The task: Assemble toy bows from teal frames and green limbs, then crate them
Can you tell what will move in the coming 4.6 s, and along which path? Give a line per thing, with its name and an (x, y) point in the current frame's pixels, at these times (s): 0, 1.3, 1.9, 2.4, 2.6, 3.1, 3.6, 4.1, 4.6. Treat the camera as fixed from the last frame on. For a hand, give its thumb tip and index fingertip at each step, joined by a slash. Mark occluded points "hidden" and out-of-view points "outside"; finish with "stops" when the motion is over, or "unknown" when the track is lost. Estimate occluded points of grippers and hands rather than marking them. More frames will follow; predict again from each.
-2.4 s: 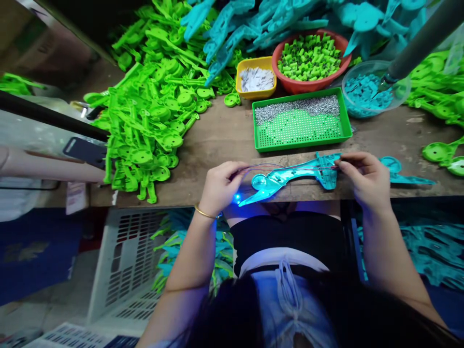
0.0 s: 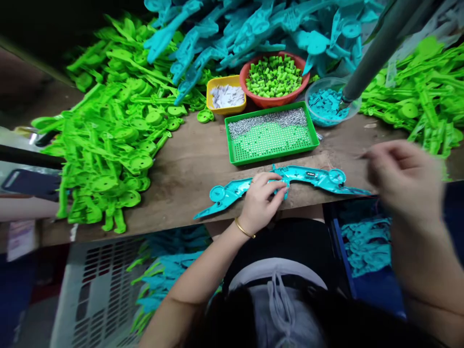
thin wire with LEDs: (326, 168) (285, 189) (289, 176) (286, 180) (286, 181) (289, 175) (293, 171) (292, 170) (285, 175)
left hand: (287, 189)/(288, 188) (282, 198)/(288, 201) (270, 187)/(271, 177) (267, 185)/(269, 184) (266, 184)/(268, 184) (272, 186)/(272, 187) (274, 189)/(273, 189) stops
right hand: (357, 160)/(351, 165) (287, 183)/(289, 185) (303, 174)/(302, 173) (296, 182)/(301, 187) (294, 189)/(296, 190) (300, 176)/(301, 177) (302, 167)/(303, 166) (299, 167)/(300, 167) (289, 174)/(290, 175)

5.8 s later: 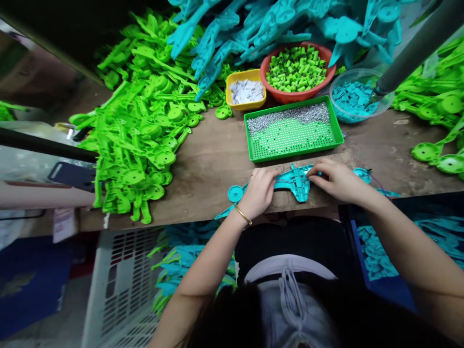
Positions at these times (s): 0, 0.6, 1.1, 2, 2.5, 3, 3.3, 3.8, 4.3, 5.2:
teal bow frame: (299, 182) (294, 179) (301, 194) (307, 183) (307, 174) (313, 188) (306, 189) (263, 190) (303, 179) (306, 166)
thin wire with LEDs: (303, 172) (283, 169) (295, 170) (235, 177) (219, 174) (219, 174) (206, 171) (247, 157) (275, 173) (270, 166)
green bow limb: hidden hidden hidden hidden hidden hidden hidden hidden (221, 177) (225, 188)
left hand: (274, 181)/(279, 179) (264, 171)/(270, 172) (260, 165)/(262, 163) (186, 172)/(185, 165) (258, 192)/(258, 175) (265, 204)/(265, 189) (258, 222)/(256, 209) (169, 162)/(169, 150) (257, 194)/(258, 181) (255, 197)/(251, 181)
right hand: (310, 177)/(308, 179) (310, 185)/(302, 184) (338, 167)/(334, 162) (363, 203)/(365, 193) (333, 203)/(345, 190) (391, 117)/(391, 99) (218, 176)/(222, 169) (264, 159)/(271, 159) (281, 177)/(285, 177) (279, 172)/(282, 173)

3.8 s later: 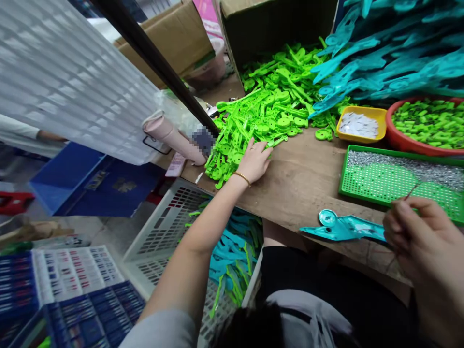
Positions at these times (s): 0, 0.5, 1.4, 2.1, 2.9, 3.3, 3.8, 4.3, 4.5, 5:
teal bow frame: (377, 232) (435, 247) (427, 229) (415, 232) stops
thin wire with LEDs: (402, 200) (376, 217) (372, 208) (311, 199) (302, 196) (303, 197) (306, 200) (304, 199) stops
green bow limb: hidden (313, 192) (309, 203) (305, 202) (301, 199) (302, 201) stops
left hand: (267, 158)/(272, 149) (346, 227)/(349, 215) (336, 228)/(338, 209) (298, 202)/(301, 202) (291, 187)/(292, 192) (292, 195)/(295, 192) (289, 192)/(293, 189) (298, 197)/(301, 197) stops
right hand: (401, 205)/(405, 208) (374, 223)/(373, 223) (372, 217)/(372, 217) (317, 206)/(318, 208) (310, 211)/(306, 206) (309, 212)/(306, 210) (315, 209)/(311, 210) (310, 206)/(308, 204) (308, 203)/(302, 199) (301, 204)/(306, 206)

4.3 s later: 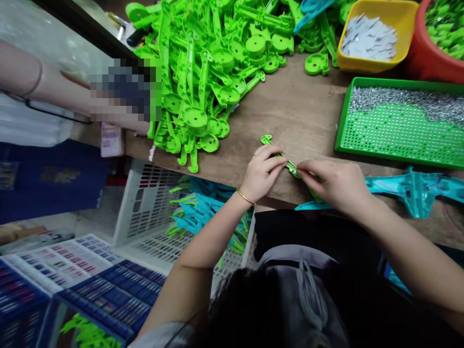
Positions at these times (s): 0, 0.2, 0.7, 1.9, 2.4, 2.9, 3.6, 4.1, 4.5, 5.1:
right hand: (301, 173)/(298, 170) (298, 170)/(291, 165) (290, 173)/(296, 173) (301, 171)/(301, 169) (299, 173)/(302, 173) (298, 171)/(303, 172) (298, 171)/(298, 168) (302, 171)/(301, 172) (299, 168)/(300, 170) (300, 167)/(302, 170)

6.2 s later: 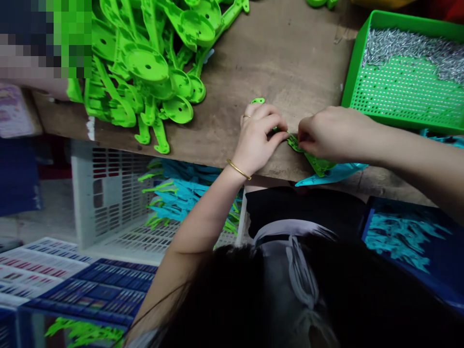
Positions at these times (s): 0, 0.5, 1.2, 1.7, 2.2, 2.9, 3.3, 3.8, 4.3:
teal bow frame: (428, 137) (428, 137) (428, 137) (428, 137) (428, 137) (444, 148) (447, 150) (440, 149) (436, 145)
thin wire with LEDs: (294, 136) (291, 133) (300, 143) (306, 154) (325, 153) (355, 150) (374, 149) (382, 150) (416, 146)
green bow limb: (294, 143) (295, 144) (292, 149) (289, 155) (284, 150) (293, 152) stops
left hand: (289, 131)/(285, 135) (289, 132)/(285, 136) (287, 136)/(281, 139) (284, 151)/(284, 150) (293, 171)/(301, 164) (292, 167)/(301, 164) (350, 181)/(347, 161) stops
right hand: (297, 146)/(301, 144) (292, 139)/(304, 138) (298, 149)/(298, 142) (317, 176)/(303, 169) (327, 162)/(326, 161) (343, 160)/(342, 160) (345, 160)/(339, 161) (357, 154)/(353, 156) (384, 150)/(376, 153)

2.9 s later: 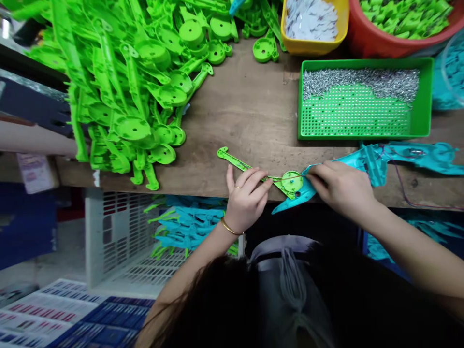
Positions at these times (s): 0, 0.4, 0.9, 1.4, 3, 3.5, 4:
thin wire with LEDs: (302, 172) (312, 171) (324, 170) (349, 164) (316, 174) stops
green bow limb: (264, 175) (262, 176) (263, 174) (264, 173) (265, 174) (254, 172) (257, 171)
clear curved blade insert: hidden hidden hidden hidden hidden (248, 173) (258, 180)
left hand: (265, 188)/(272, 184) (315, 196)/(311, 177) (318, 194)/(313, 178) (316, 193)/(313, 178) (218, 153)/(221, 146) (217, 157)/(225, 144) (230, 156)/(224, 147)
right hand: (310, 177)/(312, 175) (311, 176)/(310, 176) (321, 169)/(322, 170) (344, 163)/(342, 165) unknown

